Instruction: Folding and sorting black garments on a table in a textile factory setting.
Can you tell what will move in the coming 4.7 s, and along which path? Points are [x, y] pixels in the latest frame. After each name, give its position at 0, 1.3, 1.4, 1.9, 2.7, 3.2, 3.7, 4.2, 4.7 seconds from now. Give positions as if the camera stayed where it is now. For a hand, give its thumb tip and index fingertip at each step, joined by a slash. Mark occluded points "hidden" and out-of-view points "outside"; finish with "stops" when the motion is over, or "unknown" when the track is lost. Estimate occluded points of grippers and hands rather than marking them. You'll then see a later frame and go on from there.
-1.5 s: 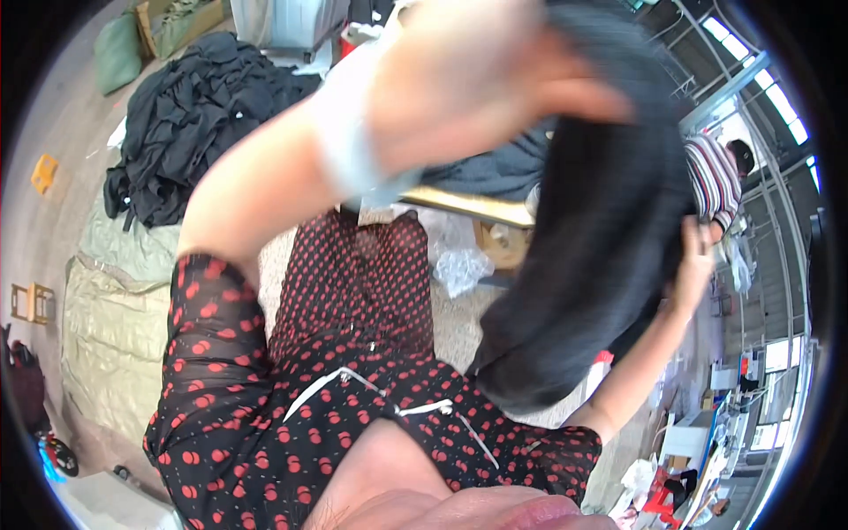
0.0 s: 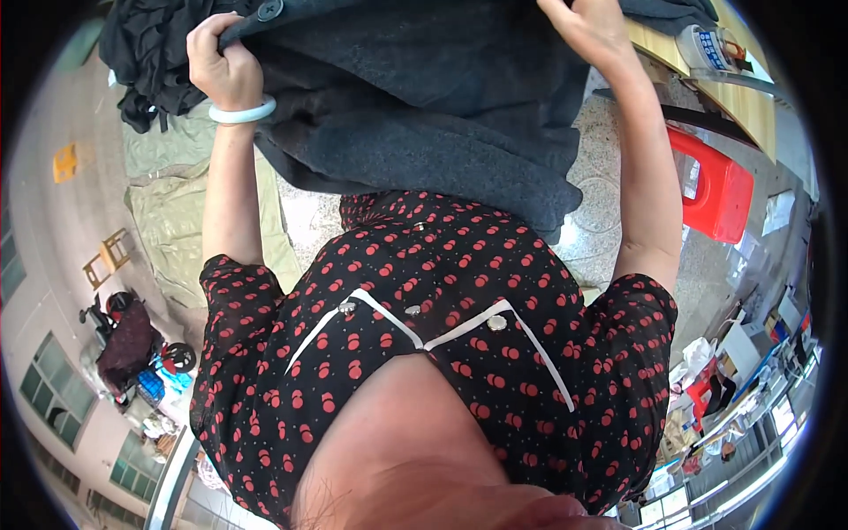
dark gray buttoned cardigan: [424, 99] [427, 105] [430, 101] [446, 108] [474, 120] [489, 117] [479, 108] [479, 113] [488, 119]
left hand: [228, 39]/[243, 17] [423, 141]/[421, 145] [409, 130]/[406, 138] [302, 95]/[304, 105] [535, 78]/[532, 65] [557, 56]/[542, 53] [576, 42]/[560, 46] [576, 61]/[558, 52] [582, 84]/[565, 72]
right hand: [550, 6]/outside [462, 162]/[458, 139] [477, 168]/[474, 150] [542, 192]/[546, 186] [544, 153]/[542, 140] [582, 110]/[579, 99] [588, 66]/[592, 55] [591, 79]/[594, 58] [598, 94]/[600, 69]

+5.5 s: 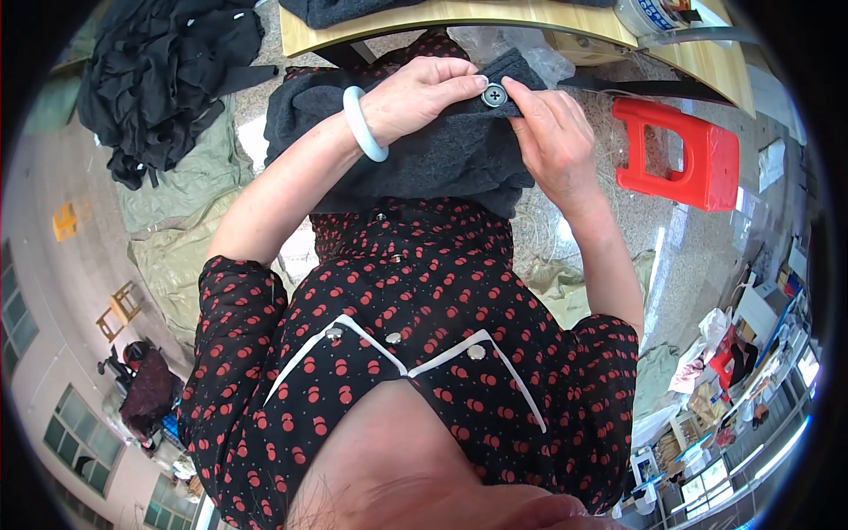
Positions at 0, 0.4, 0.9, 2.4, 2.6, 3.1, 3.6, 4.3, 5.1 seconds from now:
dark gray buttoned cardigan: [417, 156] [413, 169] [387, 132] [359, 139] [397, 139] [397, 139] [387, 150] [400, 164] [401, 169]
left hand: [485, 84]/[485, 101] [487, 116]/[477, 95] [481, 105]/[477, 91] [471, 134]/[464, 118] [384, 143]/[376, 142] [334, 128]/[336, 120] [327, 172]/[313, 164] [450, 135]/[439, 119] [452, 125]/[437, 125]
right hand: [518, 117]/[510, 85] [514, 116]/[507, 89] [515, 109]/[511, 90] [555, 113]/[541, 96] [600, 103]/[585, 86] [628, 102]/[614, 89] [526, 106]/[533, 96] [458, 148]/[455, 138] [463, 135]/[461, 119]

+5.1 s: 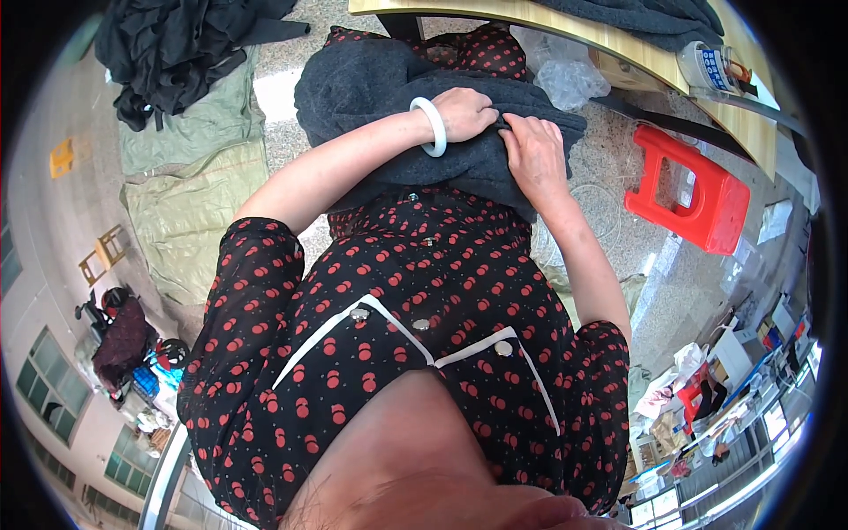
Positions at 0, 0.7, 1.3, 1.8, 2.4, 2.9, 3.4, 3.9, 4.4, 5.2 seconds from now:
dark gray buttoned cardigan: [437, 152] [419, 113] [427, 137] [411, 146] [417, 141] [422, 149] [424, 146] [422, 145] [404, 133] [389, 109]
left hand: [498, 121]/[480, 117] [488, 125]/[481, 120] [452, 101]/[437, 106] [420, 132]/[401, 123] [424, 108]/[409, 116] [424, 132]/[414, 115] [420, 125]/[417, 115] [421, 123]/[418, 119] [364, 99]/[362, 89] [371, 137]/[369, 116]
right hand: [508, 133]/[510, 117] [515, 134]/[512, 120] [511, 116]/[514, 107] [431, 147]/[436, 137] [432, 127]/[432, 116] [437, 125]/[448, 122] [446, 120]/[442, 110] [448, 125]/[443, 114] [434, 92]/[429, 76] [388, 146]/[389, 138]

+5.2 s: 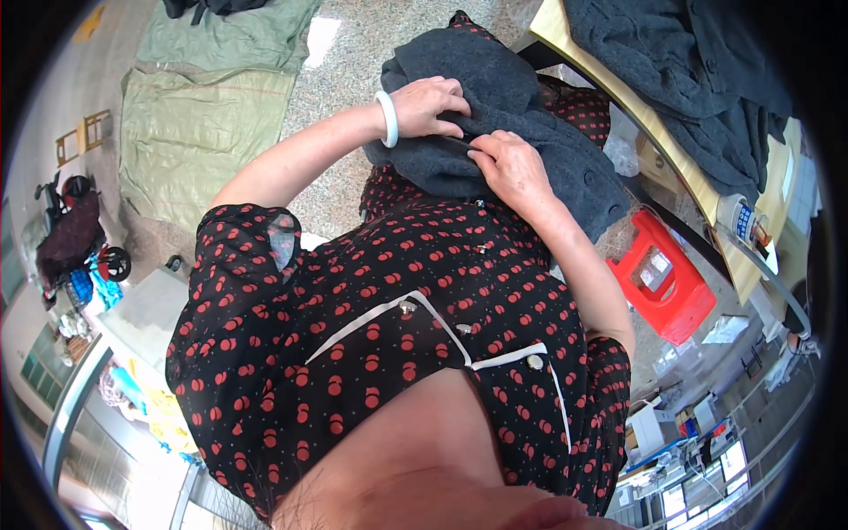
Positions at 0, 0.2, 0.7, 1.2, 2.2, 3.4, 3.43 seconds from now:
left hand: [459, 137]/[464, 116] [463, 126]/[462, 114] [485, 105]/[483, 109] [485, 114]/[471, 111] [474, 110]/[469, 110] [468, 129]/[463, 122] [467, 128]/[462, 121]
right hand: [476, 155]/[479, 148] [483, 149]/[480, 140] [495, 124]/[498, 110] [493, 121]/[496, 108] [489, 131]/[488, 125] stops

